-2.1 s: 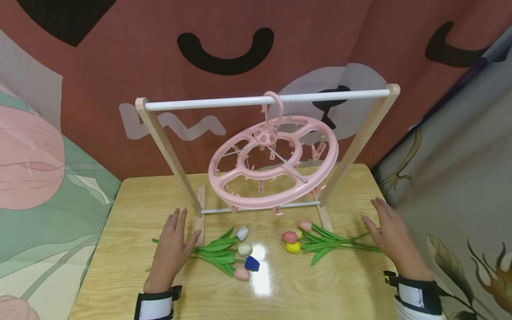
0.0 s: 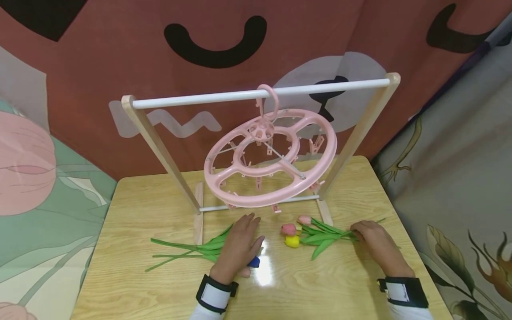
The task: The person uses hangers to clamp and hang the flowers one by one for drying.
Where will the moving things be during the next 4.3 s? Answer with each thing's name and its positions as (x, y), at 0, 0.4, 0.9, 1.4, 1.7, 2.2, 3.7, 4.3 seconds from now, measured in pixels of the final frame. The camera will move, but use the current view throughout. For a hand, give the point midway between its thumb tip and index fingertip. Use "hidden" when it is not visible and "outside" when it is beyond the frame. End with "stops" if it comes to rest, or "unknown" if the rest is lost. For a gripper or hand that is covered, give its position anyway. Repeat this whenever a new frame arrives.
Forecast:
dark pink tulip: (322, 233) (321, 229) (325, 226) (323, 228) (324, 229) (329, 225) (331, 209) (315, 221)
left hand: (264, 228) (273, 231) (278, 232) (278, 232) (280, 233) (283, 234) (301, 215) (290, 225)
right hand: (355, 232) (358, 227) (356, 233) (349, 237) (347, 240) (353, 230) (341, 210) (335, 239)

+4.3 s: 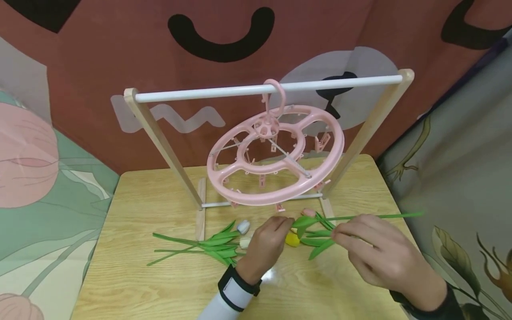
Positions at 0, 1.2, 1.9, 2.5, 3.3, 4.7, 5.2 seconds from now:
dark pink tulip: (318, 220) (247, 223) (219, 207) (222, 203) (222, 194) (234, 203) (235, 205)
left hand: (293, 224) (253, 220) (236, 216) (240, 215) (245, 211) (253, 212) (256, 211)
right hand: (342, 241) (306, 202) (279, 197) (258, 200) (219, 194) (250, 195) (250, 199)

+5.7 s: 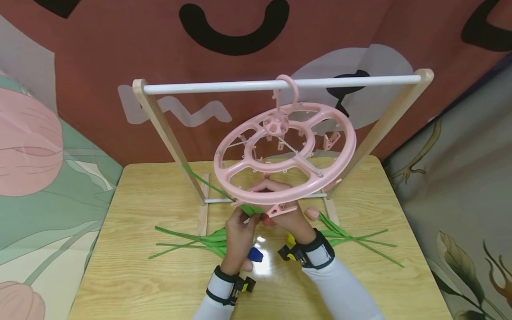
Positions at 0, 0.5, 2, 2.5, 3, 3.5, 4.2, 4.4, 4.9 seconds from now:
left hand: (260, 209) (259, 209) (242, 213) (247, 229) (265, 234) (278, 232) (284, 226) (288, 227) (302, 230)
right hand: (251, 197) (249, 198) (283, 211) (308, 218) (342, 217) (361, 226) (359, 241) (359, 241) (354, 234)

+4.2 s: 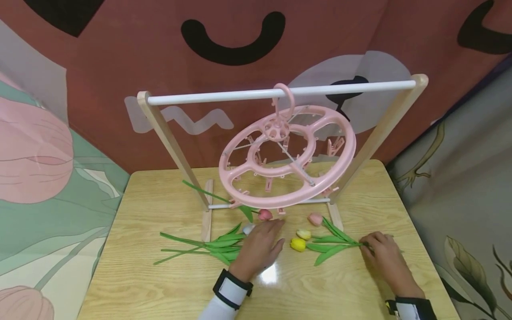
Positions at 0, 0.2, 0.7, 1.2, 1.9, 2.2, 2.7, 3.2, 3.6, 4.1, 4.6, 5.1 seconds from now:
yellow tulip: (329, 248) (329, 248) (325, 239) (322, 232) (315, 230) (311, 230) (304, 226) (296, 231) (286, 228) (265, 222) (259, 223) (262, 216)
left hand: (286, 231) (291, 231) (304, 235) (312, 236) (300, 234) (295, 231) (284, 232) (284, 234) (282, 234) (274, 229) (273, 224) (277, 220)
right hand: (364, 246) (363, 246) (358, 239) (353, 230) (342, 228) (335, 226) (362, 211) (385, 208) (357, 206) (320, 218) (296, 212) (276, 206)

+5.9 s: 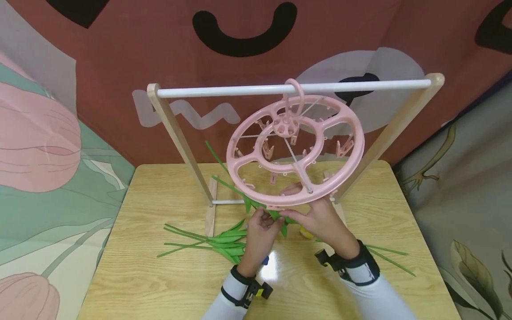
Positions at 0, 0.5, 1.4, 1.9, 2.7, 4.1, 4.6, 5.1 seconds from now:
left hand: (283, 211) (283, 209) (284, 210) (282, 211) (288, 241) (310, 238) (322, 232) (325, 228)
right hand: (282, 203) (281, 203) (284, 202) (307, 212) (352, 218) (367, 244) (367, 238) (361, 233)

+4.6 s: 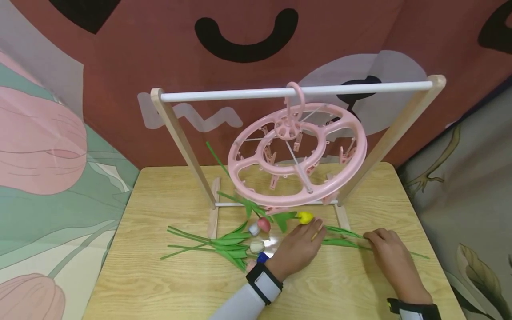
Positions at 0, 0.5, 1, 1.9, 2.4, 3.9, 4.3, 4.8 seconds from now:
light pink tulip: (349, 234) (350, 232) (340, 232) (330, 231) (306, 224) (289, 217) (285, 214) (283, 213)
pink round clip hanger: (297, 154) (297, 154) (297, 154) (297, 154) (298, 153) (284, 153) stops
left hand: (324, 235) (328, 230) (321, 233) (317, 228) (308, 225) (300, 217) stops
right hand: (371, 241) (365, 236) (353, 231) (350, 216) (329, 194) (308, 213) (302, 214) (300, 215)

